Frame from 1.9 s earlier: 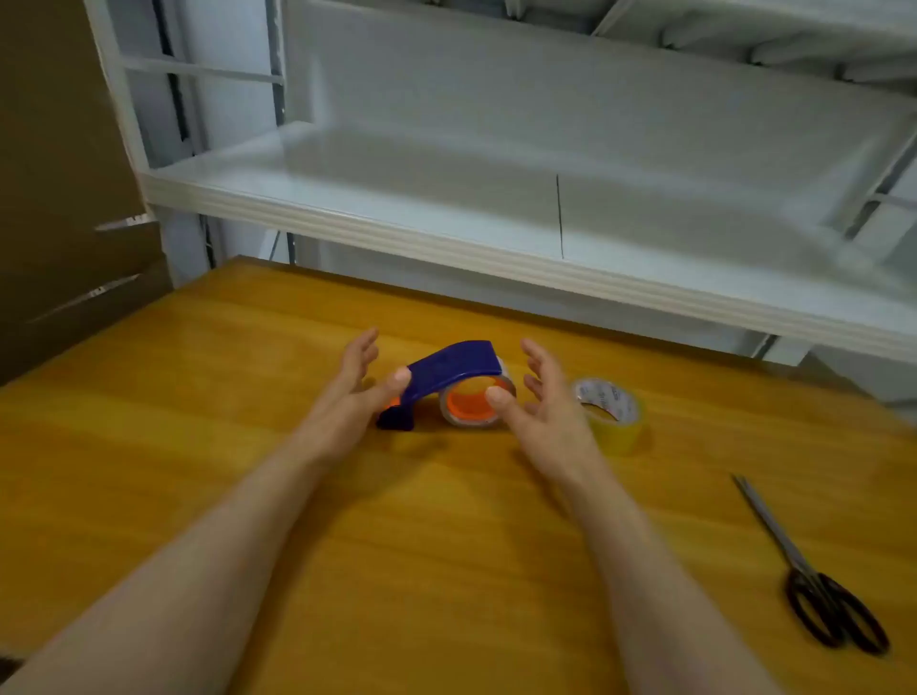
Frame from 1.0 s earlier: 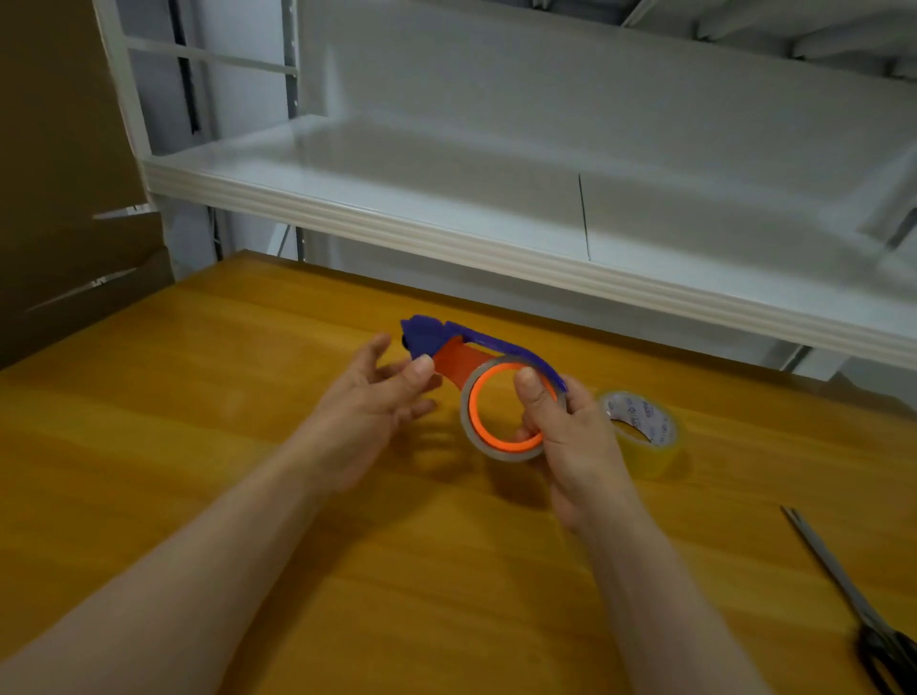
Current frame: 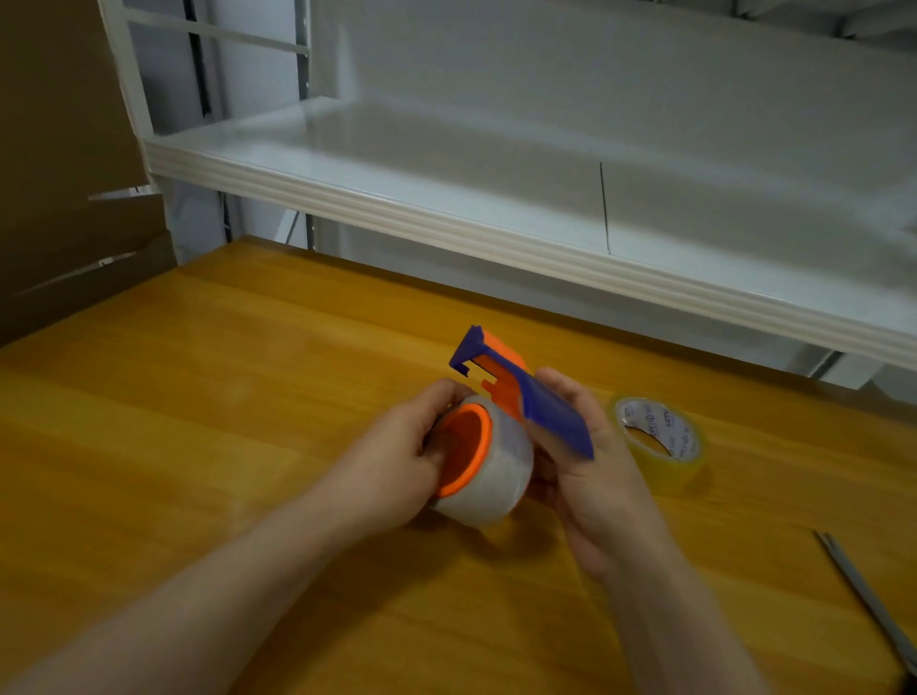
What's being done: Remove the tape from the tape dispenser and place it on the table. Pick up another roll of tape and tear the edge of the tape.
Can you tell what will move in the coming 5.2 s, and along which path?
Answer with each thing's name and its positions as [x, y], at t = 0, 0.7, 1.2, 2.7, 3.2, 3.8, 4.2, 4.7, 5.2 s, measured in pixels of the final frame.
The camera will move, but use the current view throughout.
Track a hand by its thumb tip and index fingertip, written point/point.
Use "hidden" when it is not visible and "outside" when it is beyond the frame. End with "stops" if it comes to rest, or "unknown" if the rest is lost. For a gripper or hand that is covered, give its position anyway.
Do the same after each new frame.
blue and orange tape dispenser: [513, 407] [538, 422] [562, 437] [544, 432] [488, 422] [486, 433] [494, 437] stops
thin whitish tape roll: [480, 460] [512, 475] [482, 441] [348, 392] stops
yellow tape roll: [658, 443] [658, 443] [658, 443] [658, 443] [658, 443] [658, 443] [658, 443] [642, 443] [613, 354]
left hand: [447, 445]/[484, 410] [491, 447]/[523, 404] [463, 377]/[484, 365] [494, 423]/[504, 451] [437, 398]/[454, 382] [449, 398]/[445, 398] [432, 347]/[425, 358] [453, 362]/[473, 383] [489, 360]/[521, 368]
right hand: [519, 407]/[531, 370] [542, 415]/[525, 414] [549, 400]/[551, 398] [538, 396]/[530, 397] [555, 383]/[531, 399] [533, 397]/[523, 413] [586, 391]/[607, 370] [633, 446]/[636, 417] [593, 392]/[591, 355]

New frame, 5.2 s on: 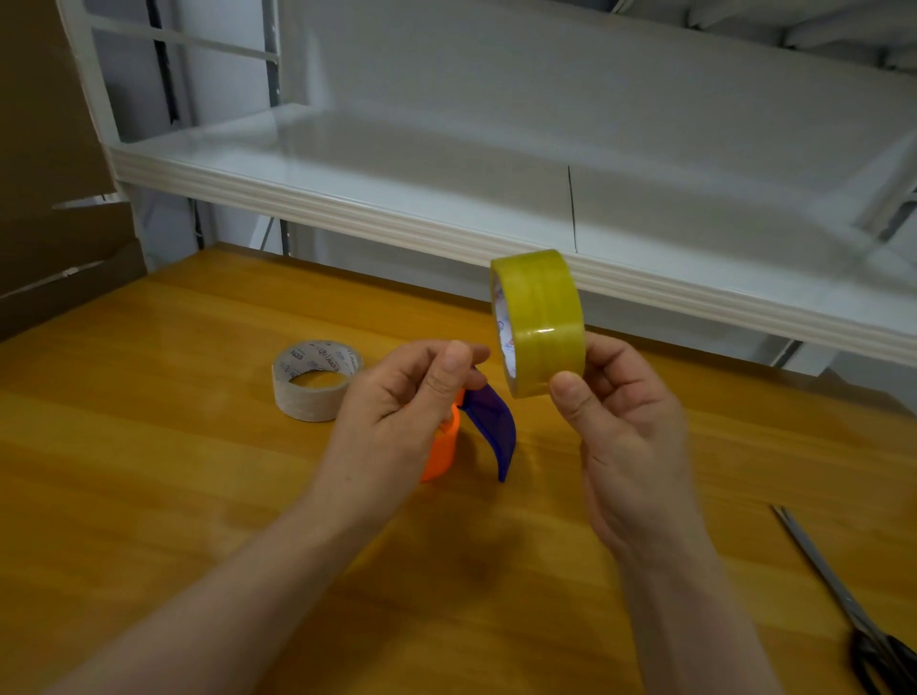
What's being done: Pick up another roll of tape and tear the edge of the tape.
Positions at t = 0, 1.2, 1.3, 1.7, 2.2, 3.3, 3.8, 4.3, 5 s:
yellow tape roll: [537, 322] [476, 366] [475, 363] [495, 360] [482, 374] [485, 377] [483, 383] [487, 384] [478, 384]
left hand: [455, 350]/[489, 359] [489, 372]/[495, 359] [479, 363]/[489, 352] [511, 422]/[512, 374] [485, 385]/[498, 365] [506, 415]/[510, 374] [486, 409]/[493, 384] [491, 411]/[503, 381] [478, 388]/[497, 367]
right hand: [556, 378]/[553, 345] [508, 388]/[489, 380] [503, 394]/[484, 374] [514, 385]/[499, 390] [506, 395]/[494, 414] [510, 394]/[502, 422] [507, 399]/[487, 410] [511, 387]/[498, 418] [509, 400]/[502, 420]

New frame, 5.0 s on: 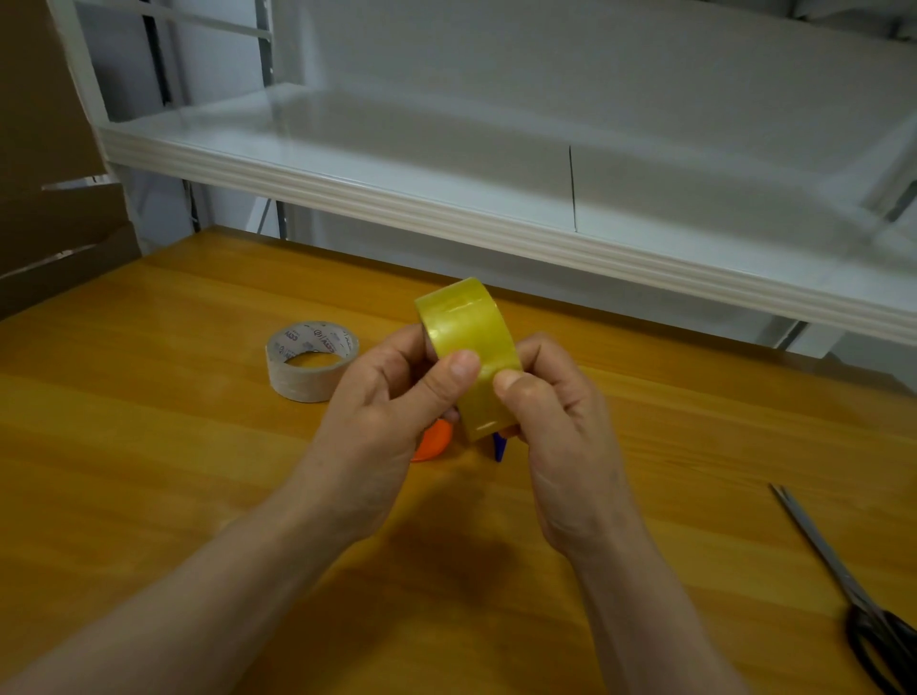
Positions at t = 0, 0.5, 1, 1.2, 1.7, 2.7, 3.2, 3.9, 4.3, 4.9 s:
yellow tape roll: [470, 355] [492, 344] [480, 351] [490, 348] [490, 356] [480, 360] [471, 369] [464, 375] [464, 368] [483, 375]
left hand: [470, 360]/[491, 341] [522, 424]/[519, 375] [494, 378]/[508, 341] [523, 404]/[531, 353] [532, 434]/[527, 376] [526, 442]/[523, 382] [482, 382]/[514, 370] [475, 388]/[502, 364] [455, 351]/[480, 352] [477, 397]/[502, 356]
right hand: [502, 374]/[497, 396] [524, 361]/[508, 384] [513, 372]/[509, 396] [520, 366]/[516, 393] [521, 370]/[501, 388] [509, 373]/[491, 391] [502, 376]/[496, 404] [498, 385]/[479, 405] [491, 361]/[476, 393] [512, 364]/[496, 394]

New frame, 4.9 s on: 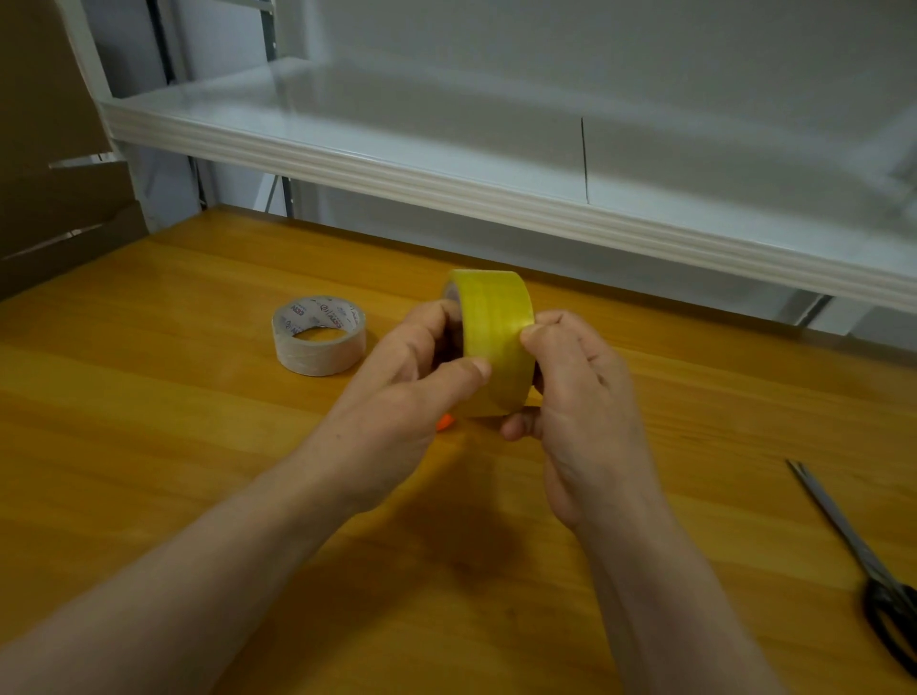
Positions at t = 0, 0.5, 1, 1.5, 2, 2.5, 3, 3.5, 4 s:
yellow tape roll: [490, 341] [492, 343] [488, 329] [498, 331] [502, 330] [502, 331] [503, 331] [493, 334] [491, 317]
left hand: [484, 364]/[510, 323] [484, 342]/[499, 315] [494, 331]/[485, 304] [526, 385]/[484, 303] [522, 388]/[483, 304] [522, 392]/[483, 314] [524, 393]/[486, 323] [521, 373]/[473, 313] [464, 321]/[451, 284]
right hand: [521, 331]/[504, 359] [518, 334]/[484, 323] [522, 322]/[490, 316] [493, 329]/[483, 331] [490, 345]/[464, 311] [489, 348]/[464, 314] [488, 335]/[468, 316] [507, 346]/[471, 320] [493, 332]/[483, 302]

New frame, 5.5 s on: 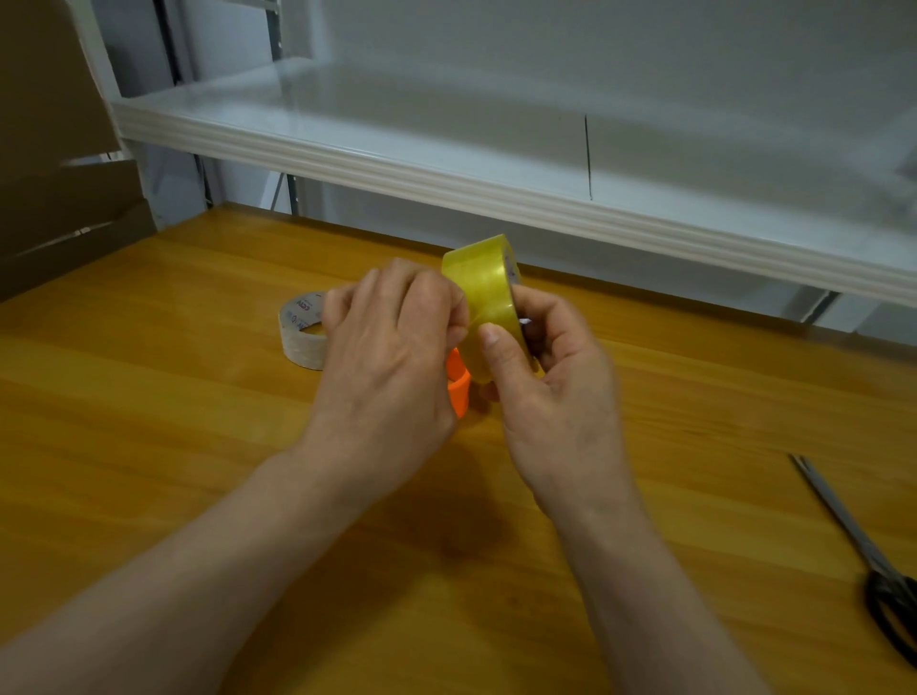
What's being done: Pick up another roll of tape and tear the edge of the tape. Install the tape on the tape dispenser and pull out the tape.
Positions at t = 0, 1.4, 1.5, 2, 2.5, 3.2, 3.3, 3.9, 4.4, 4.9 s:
yellow tape roll: [484, 307] [486, 322] [485, 321] [478, 315] [504, 334] [430, 314] [419, 306] [427, 318] [360, 315] [389, 315]
left hand: [432, 328]/[442, 323] [447, 308]/[452, 314] [441, 314]/[453, 318] [432, 315]/[444, 338] [513, 350]/[489, 290] [426, 287]/[418, 277] [414, 282]/[407, 274] [444, 286]/[435, 277] [359, 284]/[359, 259] [415, 294]/[407, 264]
right hand: [482, 326]/[485, 293] [484, 332]/[518, 273] [481, 332]/[517, 277] [484, 327]/[491, 298] [516, 317]/[520, 306] [484, 331]/[523, 230] [494, 332]/[514, 257] [524, 320]/[532, 282] [504, 343]/[537, 303] [487, 336]/[505, 298]

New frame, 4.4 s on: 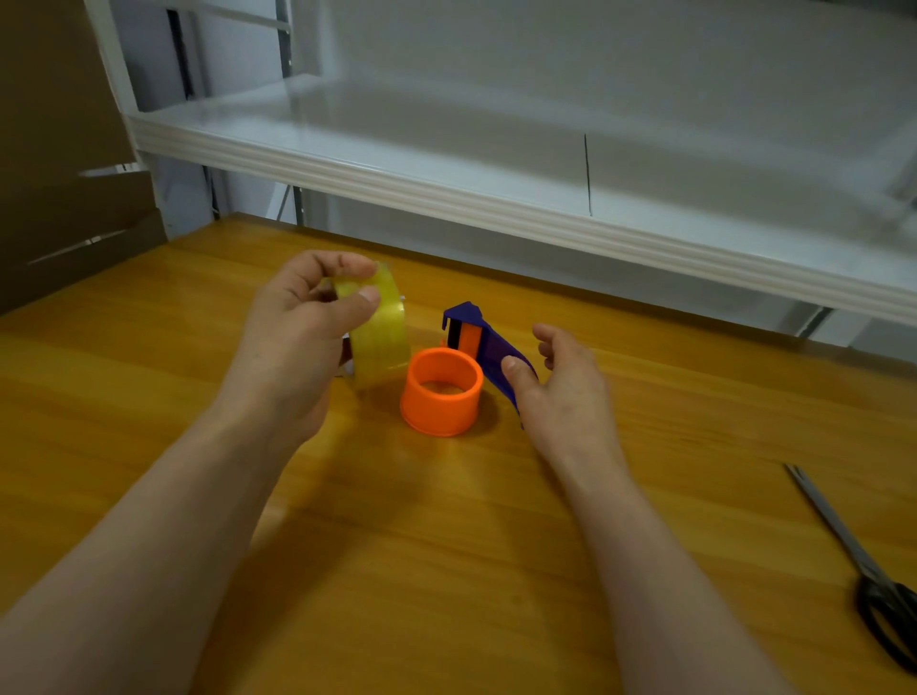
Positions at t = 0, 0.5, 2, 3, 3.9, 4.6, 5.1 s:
blue and orange tape dispenser: [467, 370] [467, 370] [508, 262] [469, 278] [438, 288] [443, 287] [412, 285]
yellow tape roll: [372, 324] [400, 324] [451, 338] [441, 359] [422, 352] [427, 360] hidden
left hand: [372, 294]/[373, 271] [425, 304]/[419, 276] [459, 291]/[448, 270] [430, 313]/[430, 299] [411, 305]/[419, 291] [414, 288]/[427, 279] [436, 280]/[444, 263]
right hand: [508, 352]/[539, 314] [493, 345]/[510, 309] [508, 333]/[549, 260] [474, 354]/[530, 271] [442, 362]/[491, 274] [441, 367]/[491, 278] [413, 374]/[468, 277]

